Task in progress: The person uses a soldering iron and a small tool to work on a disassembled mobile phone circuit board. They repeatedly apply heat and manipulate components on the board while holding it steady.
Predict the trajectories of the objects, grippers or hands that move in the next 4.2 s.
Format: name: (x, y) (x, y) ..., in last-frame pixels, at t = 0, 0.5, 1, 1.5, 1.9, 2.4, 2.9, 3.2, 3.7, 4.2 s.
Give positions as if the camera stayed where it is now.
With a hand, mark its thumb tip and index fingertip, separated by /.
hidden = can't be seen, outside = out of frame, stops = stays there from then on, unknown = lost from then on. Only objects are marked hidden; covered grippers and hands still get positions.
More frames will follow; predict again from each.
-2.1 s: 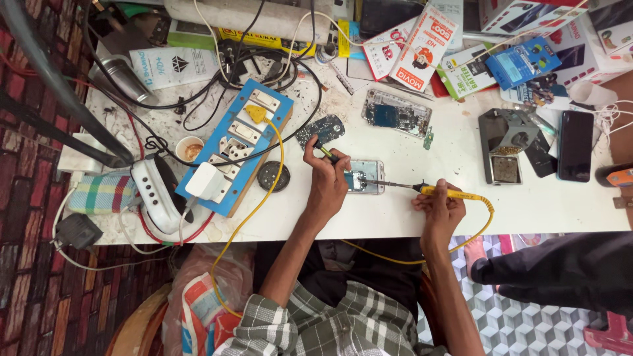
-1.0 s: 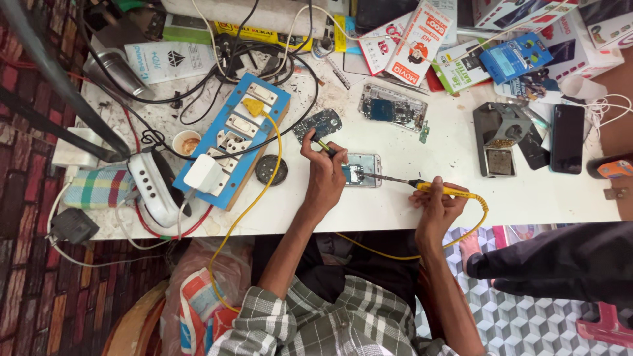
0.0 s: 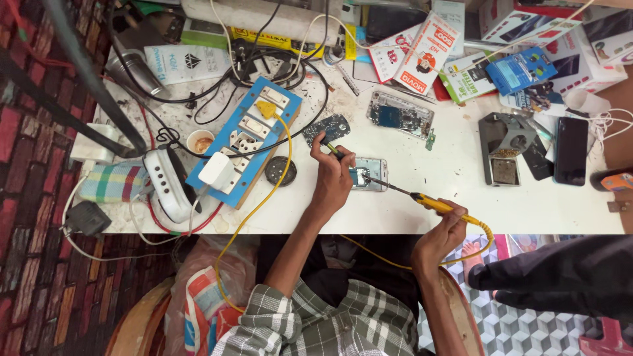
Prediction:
yellow soldering iron: (425, 201) (425, 200) (425, 201) (420, 213) (427, 204) (423, 194) (413, 161) (403, 149) (421, 168) (444, 181)
right hand: (455, 207)/(439, 204) (452, 199)/(445, 200) (442, 202)/(439, 202) (436, 212)/(421, 219) (443, 203)/(439, 206) (442, 189)/(437, 193) (431, 139)/(424, 156) (419, 124)/(415, 142) (434, 151)/(435, 163) (475, 177)/(451, 176)

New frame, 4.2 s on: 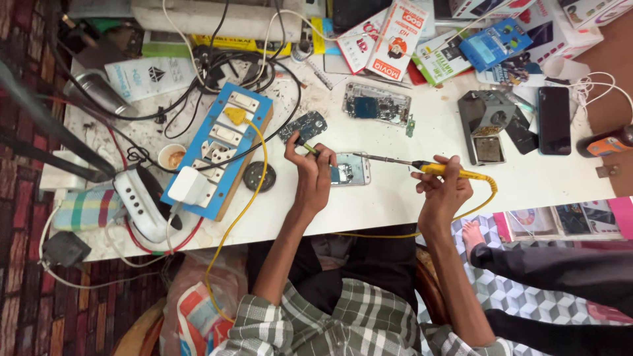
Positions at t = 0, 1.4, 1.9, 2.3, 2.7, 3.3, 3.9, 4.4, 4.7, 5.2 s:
yellow soldering iron: (427, 167) (428, 161) (422, 160) (422, 176) (419, 176) (413, 174) stops
right hand: (458, 159)/(435, 161) (456, 162)/(431, 159) (438, 159)/(426, 160) (439, 165)/(428, 174) (436, 165)/(426, 174) (427, 163)/(419, 173) (427, 163)/(419, 174) (430, 165)/(421, 174) (429, 164)/(420, 174) (425, 161)/(418, 173)

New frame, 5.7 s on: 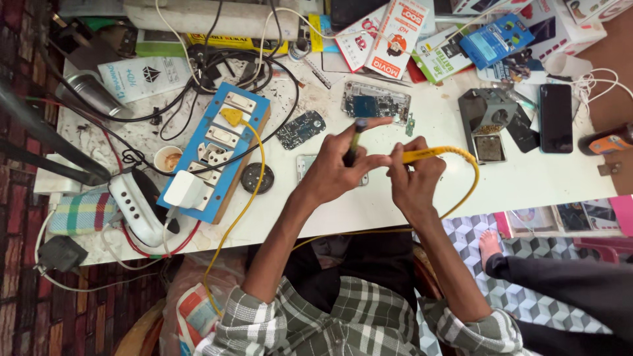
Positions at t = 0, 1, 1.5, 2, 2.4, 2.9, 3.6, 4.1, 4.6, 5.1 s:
yellow soldering iron: (404, 157) (388, 144) (420, 165) (428, 169) (422, 169) (416, 168) (409, 169) stops
small green and black screwdriver: (354, 141) (395, 133) (310, 150) (310, 147) (307, 147) (306, 148) (307, 149) (311, 153) (314, 149) (307, 145)
left hand: (381, 159)/(385, 123) (403, 143)/(393, 129) (319, 142)/(324, 134) (324, 144)/(321, 135) (322, 145)/(315, 136) (319, 145)/(314, 141) (319, 145)/(315, 141) (322, 151)/(311, 140) (324, 151)/(321, 145) (321, 142)/(309, 132)
right hand: (394, 146)/(398, 158) (365, 153)/(370, 149) (437, 157)/(424, 157) (435, 164)/(424, 166) (429, 160)/(420, 164) (423, 158)/(416, 165) (415, 158)/(410, 166) stops

